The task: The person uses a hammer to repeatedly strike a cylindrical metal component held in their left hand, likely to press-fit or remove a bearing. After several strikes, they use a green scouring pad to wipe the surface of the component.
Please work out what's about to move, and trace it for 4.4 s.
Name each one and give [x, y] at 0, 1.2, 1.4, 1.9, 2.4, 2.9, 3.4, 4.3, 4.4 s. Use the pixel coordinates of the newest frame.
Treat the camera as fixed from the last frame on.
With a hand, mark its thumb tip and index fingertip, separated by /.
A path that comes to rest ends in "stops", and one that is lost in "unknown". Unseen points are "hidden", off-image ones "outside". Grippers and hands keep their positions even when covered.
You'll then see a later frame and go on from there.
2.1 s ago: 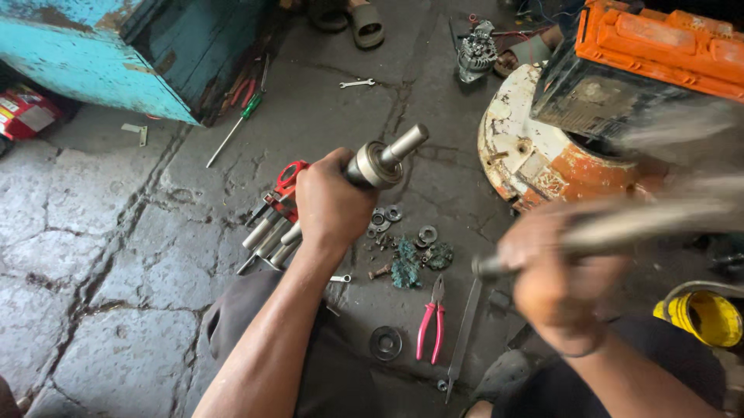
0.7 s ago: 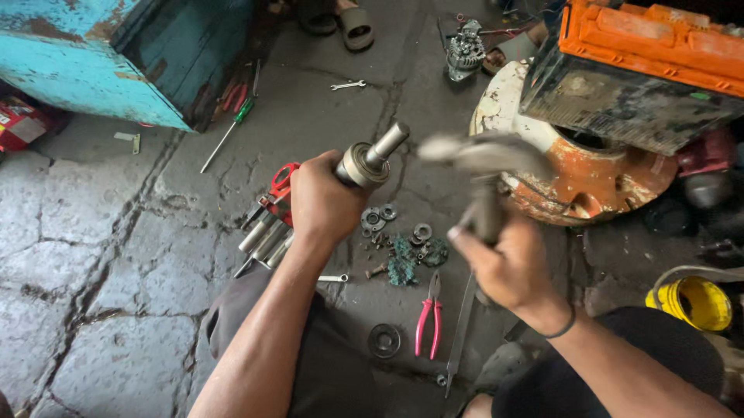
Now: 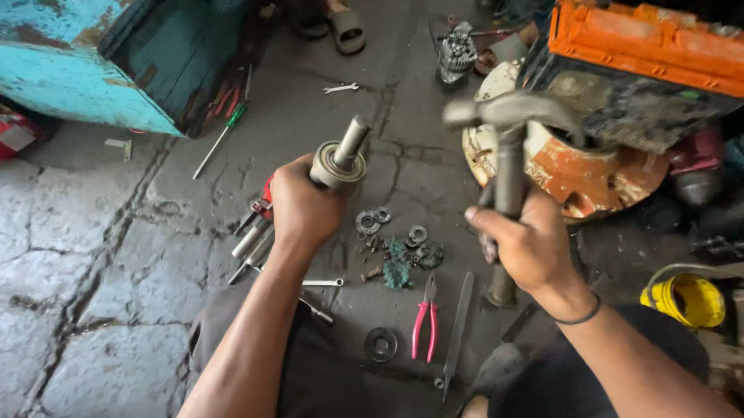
metal shaft with bearing: [337, 166] [361, 195] [367, 195] [366, 182] [371, 178] [363, 193] [368, 248] [373, 258] [371, 256]
steel claw hammer: [509, 180] [461, 194] [560, 161] [541, 151] [621, 151] [508, 197] [521, 236] [412, 283] [409, 282]
left hand: [355, 168]/[341, 160] [369, 202]/[355, 182] [357, 201]/[353, 180] [361, 197]/[351, 175] [365, 192]/[356, 173] [371, 205]/[362, 184] [384, 257]/[372, 240] [377, 268]/[378, 261] [365, 258]/[378, 260]
right hand: [476, 208]/[487, 206] [454, 225]/[457, 210] [506, 174]/[514, 172] [499, 192]/[507, 178] [551, 165]/[567, 165] [483, 222]/[494, 215] [498, 259]/[509, 254] [402, 291]/[423, 298] [401, 294]/[421, 300]

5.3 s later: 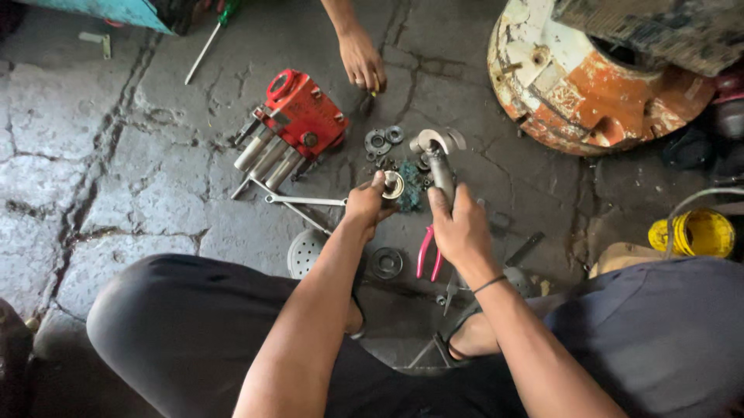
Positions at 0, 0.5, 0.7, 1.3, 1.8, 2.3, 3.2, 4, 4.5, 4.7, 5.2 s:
steel claw hammer: [443, 182] [457, 166] [449, 190] [422, 206] [426, 208] [420, 203] [423, 198] [426, 194] [414, 207] stops
right hand: [432, 191]/[448, 202] [444, 179]/[457, 190] [432, 194]/[455, 199] [410, 212]/[434, 216] [416, 217]/[436, 222] [410, 214]/[433, 220] [411, 208]/[433, 213] [417, 203]/[433, 215] [407, 221]/[423, 214] [402, 218]/[419, 208] [401, 222]/[418, 215]

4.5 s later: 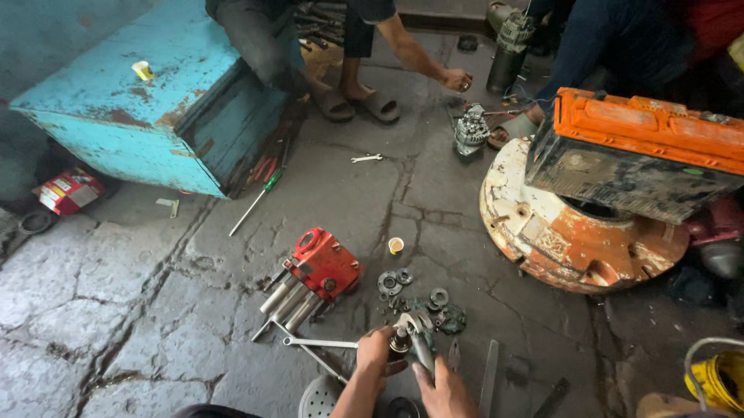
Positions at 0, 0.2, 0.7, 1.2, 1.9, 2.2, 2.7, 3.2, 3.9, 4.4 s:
steel claw hammer: [423, 353] [424, 356] [421, 359] [423, 358] [430, 361] [448, 339] [456, 341] [444, 329] [440, 348] [459, 346]
left hand: [392, 329]/[396, 330] [395, 314]/[393, 331] [399, 317]/[387, 331] [399, 319]/[386, 332] [399, 320]/[385, 330] [399, 318]/[389, 325] [399, 319]/[379, 330] [398, 319]/[369, 321] [409, 324]/[375, 330] [412, 328]/[381, 320]
right hand: [417, 369]/[433, 359] [412, 364]/[429, 353] [411, 370]/[428, 361] [414, 372]/[428, 363] [421, 372]/[441, 380] [443, 356]/[450, 362] [446, 351]/[462, 362] [435, 343]/[449, 349] [430, 361]/[448, 367] [439, 354]/[456, 357]

